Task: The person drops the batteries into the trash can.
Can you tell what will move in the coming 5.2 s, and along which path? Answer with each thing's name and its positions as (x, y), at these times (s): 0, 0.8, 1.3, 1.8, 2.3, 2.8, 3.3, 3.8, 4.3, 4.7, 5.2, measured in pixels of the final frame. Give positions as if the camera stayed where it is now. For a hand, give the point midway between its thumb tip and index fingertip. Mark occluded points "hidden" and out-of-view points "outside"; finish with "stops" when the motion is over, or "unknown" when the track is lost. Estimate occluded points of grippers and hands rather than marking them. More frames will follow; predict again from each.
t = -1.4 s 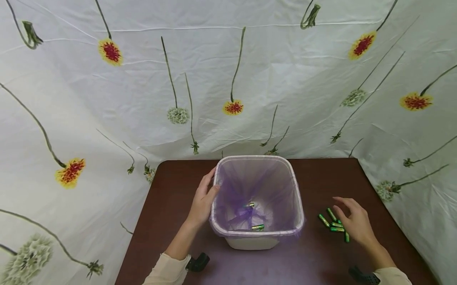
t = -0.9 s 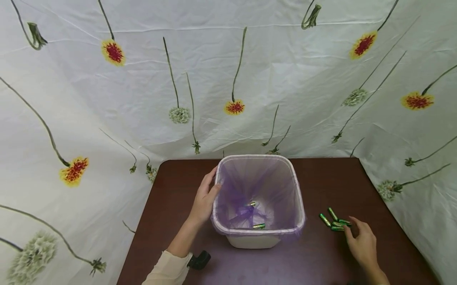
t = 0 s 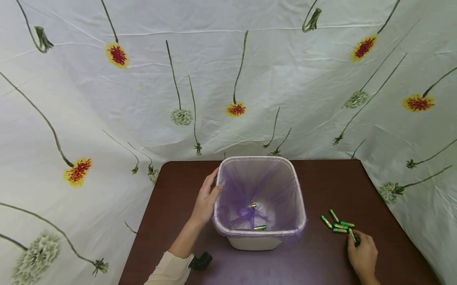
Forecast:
green and gold battery: (353, 236) (357, 229) (351, 216) (336, 198) (323, 183) (305, 175) (280, 175) (266, 188) hidden hidden hidden
right hand: (343, 233) (346, 226) (338, 213) (323, 197) (310, 182) (292, 174) (267, 176) (261, 171) (270, 171) (276, 171) (298, 174)

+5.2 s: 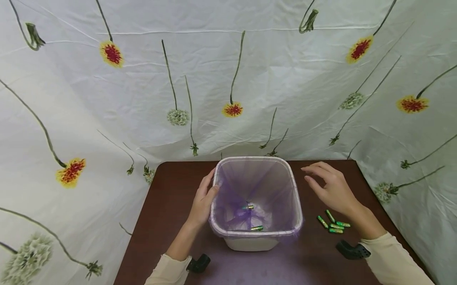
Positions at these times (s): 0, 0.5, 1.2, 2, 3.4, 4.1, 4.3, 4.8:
green and gold battery: (343, 224) (343, 224) (343, 224) (343, 224) (344, 220) (339, 207) (335, 203) (328, 191)
right hand: (294, 174) (308, 179) (324, 193) (333, 221) (334, 219) (327, 207) (323, 203) (317, 191)

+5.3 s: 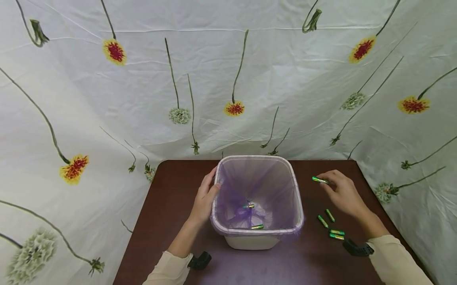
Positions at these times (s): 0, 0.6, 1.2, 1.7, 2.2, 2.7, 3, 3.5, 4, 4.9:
green and gold battery: (320, 180) (304, 169) (281, 167) (271, 167) (256, 183) (260, 208) stops
right hand: (309, 181) (293, 171) (270, 169) (260, 169) (253, 166) (258, 166) (261, 167) (270, 169) (284, 172) (302, 180)

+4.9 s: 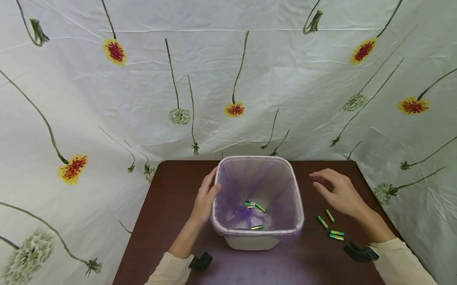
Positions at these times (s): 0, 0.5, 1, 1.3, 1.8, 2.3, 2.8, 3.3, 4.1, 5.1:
green and gold battery: (336, 237) (336, 237) (336, 237) (336, 237) (336, 237) (336, 237) (336, 237) (335, 236) (334, 236) (330, 226)
right hand: (303, 180) (311, 188) (315, 197) (316, 200) (317, 205) (317, 212) (321, 222) (325, 234) (323, 236) (319, 224)

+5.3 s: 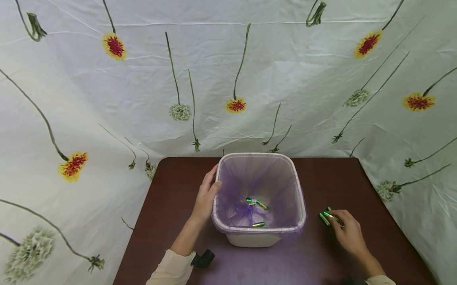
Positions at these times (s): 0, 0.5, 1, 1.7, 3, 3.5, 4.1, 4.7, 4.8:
green and gold battery: (331, 216) (328, 194) (323, 179) (299, 162) (250, 152) (248, 200) stops
right hand: (319, 215) (316, 195) (311, 179) (287, 163) (239, 153) (241, 148) (259, 152) (279, 157) (282, 157)

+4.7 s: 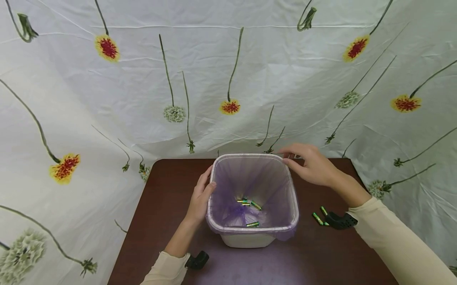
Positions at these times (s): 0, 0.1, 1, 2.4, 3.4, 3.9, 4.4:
green and gold battery: (327, 224) (327, 224) (327, 224) (327, 224) (334, 227) (334, 225) (326, 208)
right hand: (272, 158) (275, 158) (297, 165) (312, 200) (320, 226) (322, 224) (314, 207)

